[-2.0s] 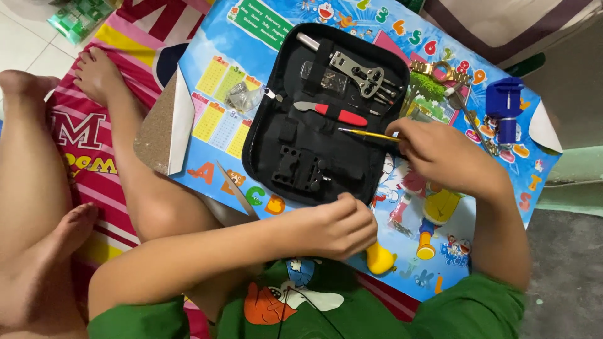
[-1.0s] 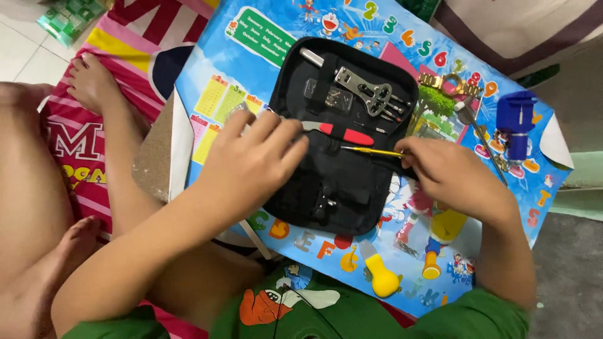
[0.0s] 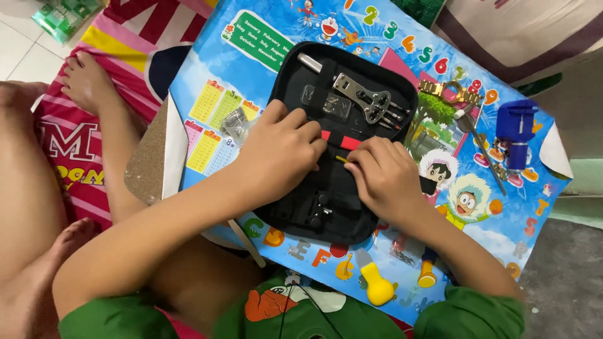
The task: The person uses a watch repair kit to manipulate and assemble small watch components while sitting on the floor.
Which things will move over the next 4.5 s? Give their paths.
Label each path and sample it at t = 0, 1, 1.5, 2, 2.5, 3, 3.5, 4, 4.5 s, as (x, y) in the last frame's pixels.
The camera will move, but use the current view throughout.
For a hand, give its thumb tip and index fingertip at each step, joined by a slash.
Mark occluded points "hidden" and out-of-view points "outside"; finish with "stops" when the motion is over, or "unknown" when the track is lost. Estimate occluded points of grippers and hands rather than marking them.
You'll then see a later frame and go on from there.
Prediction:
thin yellow spring bar tool: (339, 158) (337, 152) (333, 159) (318, 153) stops
yellow round-handled pry knife: (376, 283) (376, 283) (376, 283) (376, 283) (359, 247) (342, 207) (323, 166) (295, 160) (284, 162)
left hand: (311, 162)/(318, 141) (310, 152)/(309, 138) (317, 132)/(316, 143) (306, 136)/(307, 138) (279, 180)/(280, 179) (264, 167)/(257, 168) (259, 159)/(260, 152) (265, 157)/(268, 159) (259, 163)/(260, 156)
right hand: (345, 160)/(352, 161) (341, 143)/(349, 150) (336, 158)/(344, 157) (351, 212)/(369, 192) (366, 274)/(359, 264) (314, 175)/(294, 141) (336, 187)/(315, 158) (316, 176)/(303, 167) (312, 166)/(297, 161)

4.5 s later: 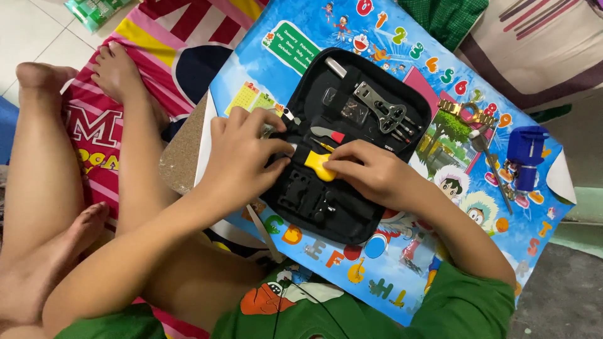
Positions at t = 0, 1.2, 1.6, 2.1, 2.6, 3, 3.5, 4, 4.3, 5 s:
metal watch case wrench: (368, 96) (368, 96) (368, 96) (366, 94) (380, 94) (388, 90) (391, 90) (396, 89) (402, 101) (445, 127)
left hand: (287, 161)/(287, 154) (270, 155)/(268, 147) (255, 142)/(243, 150) (287, 147)/(275, 150) (298, 152)/(312, 133) (296, 153)/(312, 135) (296, 153)/(313, 137) (296, 155)/(314, 138) (301, 149)/(305, 132) (305, 148)/(304, 132)
right hand: (338, 169)/(325, 163) (331, 162)/(324, 159) (393, 110)/(382, 104) (376, 129)/(388, 104) (399, 120)/(405, 101) (409, 106)/(413, 89) (408, 106)/(415, 92) (417, 103)/(426, 89) (421, 113)/(436, 102) (475, 146)/(478, 126)

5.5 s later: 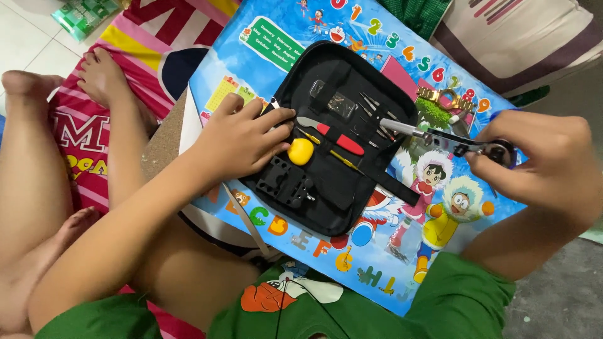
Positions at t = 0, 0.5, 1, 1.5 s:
metal watch case wrench: (449, 141) (419, 128) (420, 126) (402, 185)
left hand: (287, 140)/(284, 121) (288, 141)/(283, 124) (288, 137)/(284, 122) (366, 198)/(382, 173)
right hand: (478, 157)/(488, 145) (443, 137)/(448, 119) (437, 136)/(441, 117) (410, 168)/(422, 155)

